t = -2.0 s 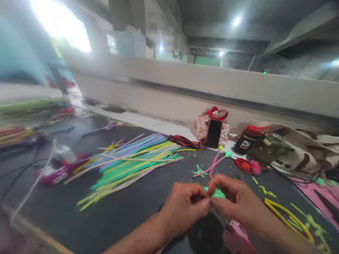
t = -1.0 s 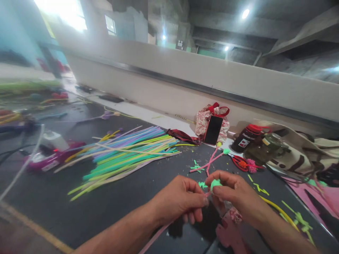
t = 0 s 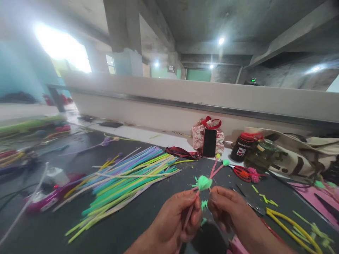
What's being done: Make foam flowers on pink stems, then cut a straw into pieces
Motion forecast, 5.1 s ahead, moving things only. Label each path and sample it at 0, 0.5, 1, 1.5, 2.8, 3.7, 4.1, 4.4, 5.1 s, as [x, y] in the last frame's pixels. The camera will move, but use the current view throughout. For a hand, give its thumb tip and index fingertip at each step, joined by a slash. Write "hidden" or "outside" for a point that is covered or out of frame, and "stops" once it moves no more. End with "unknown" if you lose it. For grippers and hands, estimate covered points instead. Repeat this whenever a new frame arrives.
green foam flower on pink stem: [203, 183] [208, 194] [205, 190] [198, 178] [202, 182] [201, 183] [200, 183] [198, 186] [196, 191]
left hand: [197, 195]/[199, 207] [199, 203]/[194, 215] [198, 202]/[196, 211] [197, 190]/[198, 201] [199, 196]/[199, 209] [200, 202]/[200, 188] [200, 200]/[199, 190] [197, 202]/[201, 193] [197, 203]/[191, 196]
right hand: [209, 192]/[216, 212] [204, 212]/[202, 204] [198, 200]/[197, 202] [202, 193]/[198, 188] [197, 193]/[198, 198] [197, 195]/[198, 203] [198, 196]/[198, 201] [199, 199]/[199, 209] [202, 199]/[203, 202]

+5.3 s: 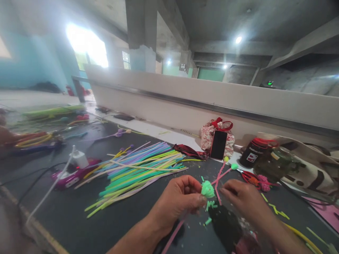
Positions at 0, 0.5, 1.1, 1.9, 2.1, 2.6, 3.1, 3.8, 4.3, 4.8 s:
green foam flower on pink stem: [208, 190] [215, 202] [216, 202] [218, 205] [218, 205] [217, 204] [218, 201] [226, 211] [227, 216] [225, 211]
left hand: [209, 201]/[201, 193] [208, 211]/[208, 205] [207, 207]/[210, 209] [210, 214]/[211, 212] [210, 213]/[213, 216] [209, 210]/[210, 222] [217, 205]/[214, 217] [231, 231]/[223, 219] [225, 224]/[221, 229] [224, 218]/[219, 221]
right hand: [220, 191]/[225, 199] [208, 212]/[204, 198] [213, 211]/[206, 202] [216, 210]/[214, 200] [218, 213]/[212, 204] [216, 212]/[211, 207] [226, 228]/[213, 191] [229, 223]/[223, 217] [232, 229]/[219, 217] [230, 226]/[216, 209]

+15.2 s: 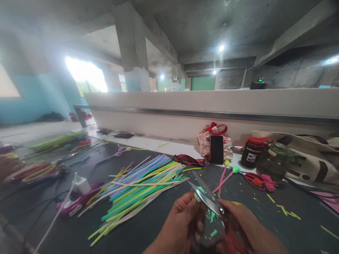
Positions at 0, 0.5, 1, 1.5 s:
green foam flower on pink stem: [199, 195] [199, 192] [205, 199] [215, 205]
scissors with red and yellow handles: hidden hidden [230, 188] [222, 194]
left hand: [200, 195]/[204, 209] [198, 194]/[201, 208] [204, 208]/[204, 221] [208, 207]/[219, 219]

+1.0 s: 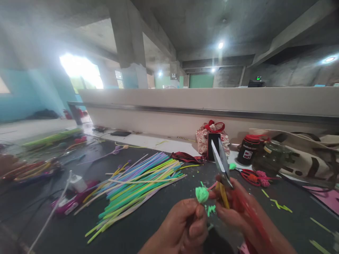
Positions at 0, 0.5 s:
green foam flower on pink stem: [201, 195] [212, 200]
scissors with red and yellow handles: [227, 183] [218, 190]
left hand: [201, 203]/[200, 217] [204, 203]/[215, 214]
right hand: [220, 202]/[215, 181] [208, 205]/[208, 182]

